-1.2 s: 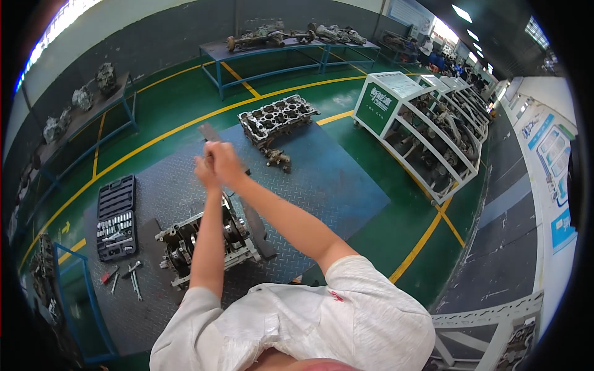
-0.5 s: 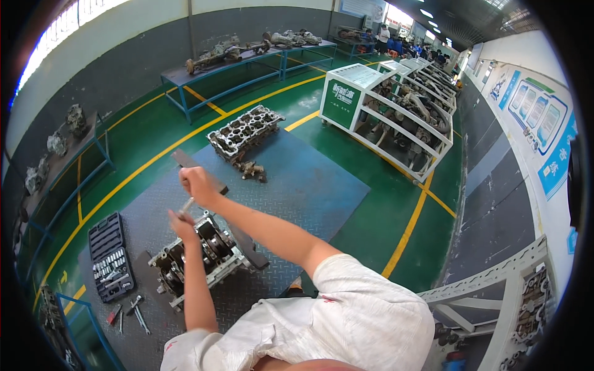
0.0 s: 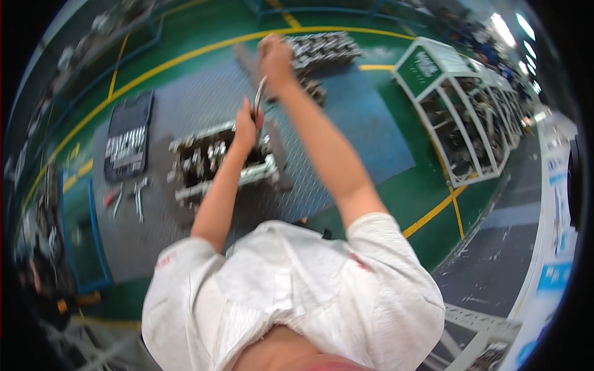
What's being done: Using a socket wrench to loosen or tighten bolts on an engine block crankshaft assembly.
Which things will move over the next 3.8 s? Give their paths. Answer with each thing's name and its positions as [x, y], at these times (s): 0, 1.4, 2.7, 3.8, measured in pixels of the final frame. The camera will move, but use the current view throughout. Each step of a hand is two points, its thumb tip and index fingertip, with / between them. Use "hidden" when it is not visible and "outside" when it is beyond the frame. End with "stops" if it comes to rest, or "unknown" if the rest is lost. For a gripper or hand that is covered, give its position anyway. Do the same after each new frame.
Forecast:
chrome speed-handle socket wrench: [259, 94] [262, 73] [281, 75] [241, 108]
left hand: [245, 101]/[258, 120] [244, 84]/[253, 96] [275, 78]/[276, 94] [228, 108]/[235, 134]
right hand: [262, 43]/[262, 50] [268, 20]/[265, 40] [287, 19]/[285, 36] [257, 41]/[265, 64]

